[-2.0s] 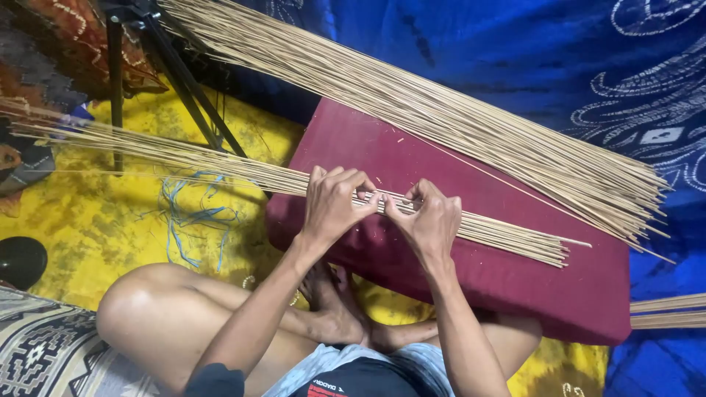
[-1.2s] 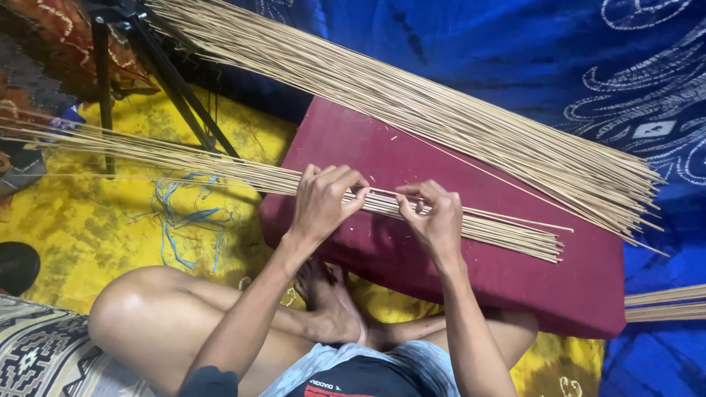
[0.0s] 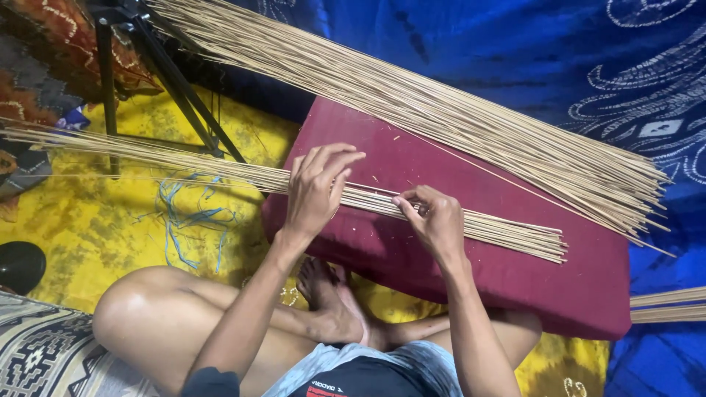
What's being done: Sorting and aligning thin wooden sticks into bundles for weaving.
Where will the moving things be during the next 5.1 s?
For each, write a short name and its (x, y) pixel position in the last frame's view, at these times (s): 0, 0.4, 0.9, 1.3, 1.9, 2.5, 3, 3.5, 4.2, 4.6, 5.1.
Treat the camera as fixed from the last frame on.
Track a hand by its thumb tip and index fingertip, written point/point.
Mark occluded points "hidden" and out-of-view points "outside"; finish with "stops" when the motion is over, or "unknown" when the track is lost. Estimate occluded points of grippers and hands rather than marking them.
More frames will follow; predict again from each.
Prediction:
long thin wooden stick: (287, 173) (287, 173) (284, 173) (283, 171) (280, 171) (280, 169) (279, 171) (283, 170) (302, 170) (309, 171) (314, 176)
left hand: (349, 170)/(361, 158) (367, 192)/(364, 192) (365, 198)/(367, 188) (356, 173)/(359, 169) (363, 195)/(366, 190) (377, 197)/(363, 192) (374, 194)/(363, 189) (376, 197)/(365, 193) (393, 197)/(384, 194) (406, 201)/(399, 198) (455, 211)/(436, 207)
right hand: (400, 204)/(401, 202) (395, 206)/(396, 203) (395, 205)/(396, 203) (391, 209)/(393, 205) (403, 201)/(403, 199) (398, 203)/(406, 202) (430, 208)/(435, 205) (461, 210)/(458, 207) (475, 208)/(476, 205) (496, 213)/(488, 208) (486, 215)/(484, 210)

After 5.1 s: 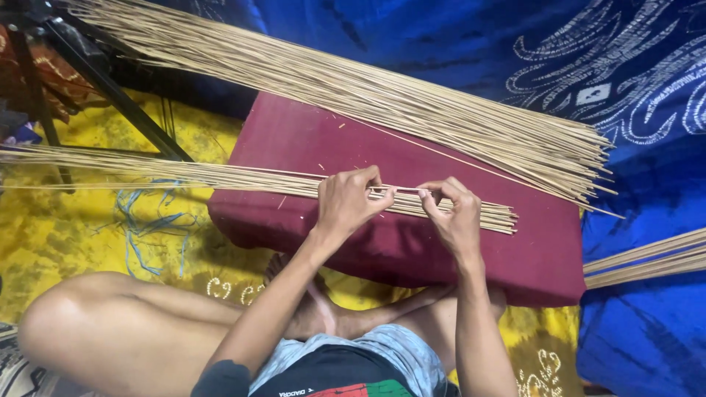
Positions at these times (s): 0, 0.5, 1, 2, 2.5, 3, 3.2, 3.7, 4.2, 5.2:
left hand: (390, 192)/(372, 190) (398, 191)/(375, 187) (401, 194)/(386, 189) (401, 194)/(393, 191) (405, 190)/(400, 190) (405, 189)/(402, 187) (404, 191)/(403, 188) (404, 190)/(400, 190) (408, 189)/(399, 191) (423, 189)/(422, 193)
right hand: (420, 194)/(418, 189) (420, 195)/(419, 191) (421, 196)/(420, 192) (428, 197)/(425, 189) (435, 194)/(429, 188) (430, 192)/(429, 186) (428, 199)/(432, 187) (431, 186)/(425, 189) (429, 184)/(427, 188) (440, 186)/(438, 190)

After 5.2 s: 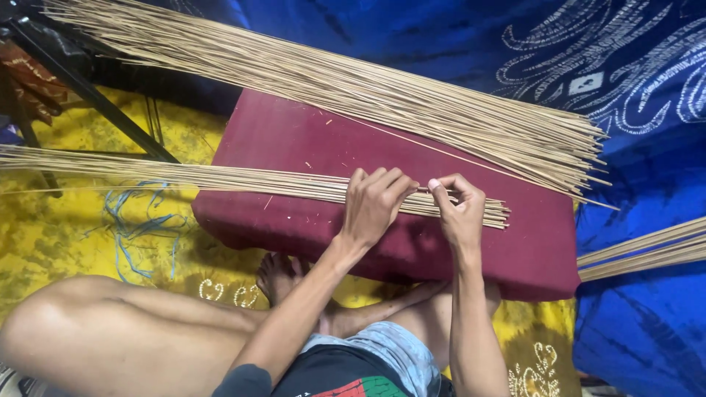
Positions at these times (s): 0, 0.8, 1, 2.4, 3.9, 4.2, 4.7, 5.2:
left hand: (412, 188)/(411, 192) (413, 190)/(412, 188) (410, 188)/(414, 184) (401, 190)/(403, 185) (398, 187)/(398, 184) (399, 187)/(400, 182) (404, 188)/(405, 186) (401, 183)/(404, 180)
right hand: (430, 184)/(428, 189) (434, 182)/(425, 184) (422, 192)/(423, 179) (421, 194)/(427, 187) (435, 195)/(433, 184) (442, 196)/(435, 187) (430, 199)/(432, 188) (441, 188)/(438, 178)

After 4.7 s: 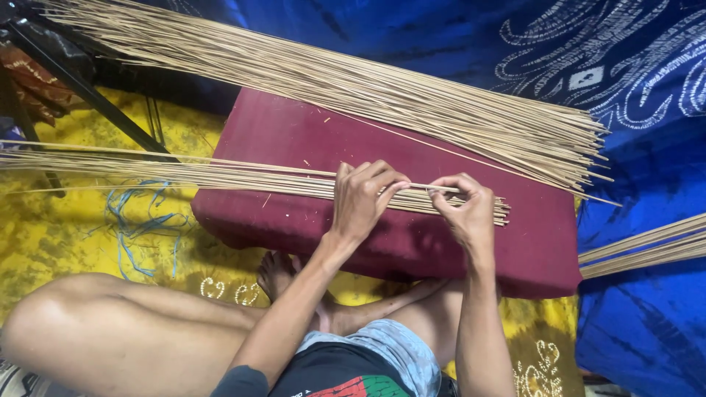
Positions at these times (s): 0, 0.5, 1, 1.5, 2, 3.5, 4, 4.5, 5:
long thin wooden stick: (234, 162) (237, 163) (238, 163) (236, 165) (236, 165) (249, 161) (249, 163) (252, 168) (257, 171)
left hand: (404, 186)/(405, 184) (401, 181)/(404, 178) (402, 184)/(403, 184) (398, 182)/(398, 182) (399, 184)/(399, 182) (290, 167)/(293, 164) (277, 168)/(276, 165) (293, 175)/(291, 174) (282, 171)/(280, 170)
right hand: (431, 196)/(432, 186) (441, 185)/(438, 175) (438, 186)/(437, 185) (444, 182)/(430, 177) (421, 188)/(417, 185) (403, 188)/(398, 179) (372, 182)/(373, 179) (337, 184)/(343, 183) (375, 168)/(368, 176)

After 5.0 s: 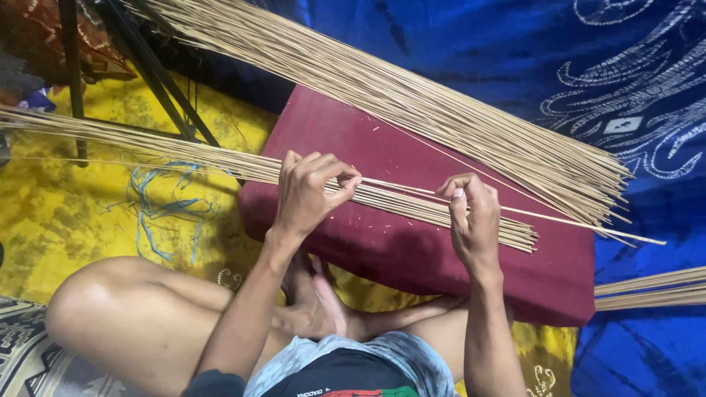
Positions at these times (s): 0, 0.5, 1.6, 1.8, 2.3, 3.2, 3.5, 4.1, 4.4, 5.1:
long thin wooden stick: (333, 174) (333, 175) (329, 175) (327, 172) (320, 170) (319, 172) (319, 171) (318, 171) (319, 170) (316, 164)
left hand: (357, 177)/(355, 177) (359, 181)/(357, 179) (373, 189)/(377, 184) (364, 182)/(367, 178) (371, 182)/(373, 179) (374, 182)/(375, 180) stops
right hand: (456, 190)/(444, 196) (420, 197)/(423, 197) (403, 196)/(398, 187) (407, 195)/(406, 193) (403, 195)/(411, 199) (405, 193)/(414, 198) (404, 193)/(411, 196) (408, 195)/(414, 197) (403, 195)/(413, 197) (411, 198)/(407, 196)

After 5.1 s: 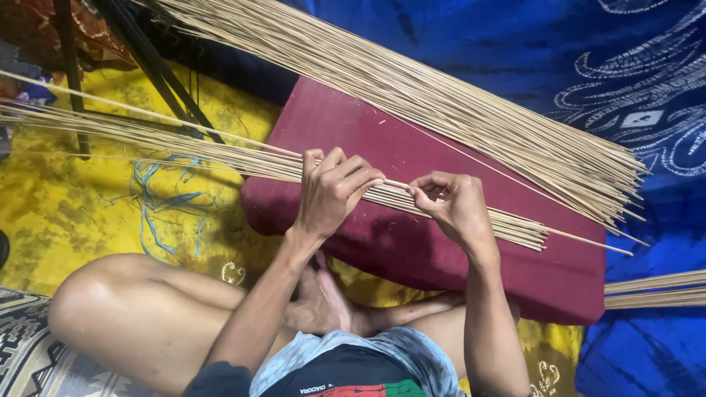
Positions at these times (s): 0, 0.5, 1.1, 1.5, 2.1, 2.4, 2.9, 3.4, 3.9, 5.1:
long thin wooden stick: (318, 160) (317, 158) (319, 160) (310, 157) (301, 156) (300, 155) (300, 159) (326, 165) (344, 165) (321, 166)
left hand: (379, 178)/(379, 176) (378, 177)/(377, 176) (376, 176)/(376, 173) (372, 175)/(371, 173) (378, 181)/(376, 181) (372, 174)/(369, 173) (365, 171)/(364, 168) stops
right hand: (415, 195)/(410, 192) (415, 194)/(410, 192) (413, 190)/(403, 186) (416, 182)/(412, 168) (414, 197)/(412, 194) (411, 188)/(407, 189) (400, 188)/(401, 179) (401, 174)/(401, 173) (407, 165)/(408, 159) (397, 181)/(399, 178)

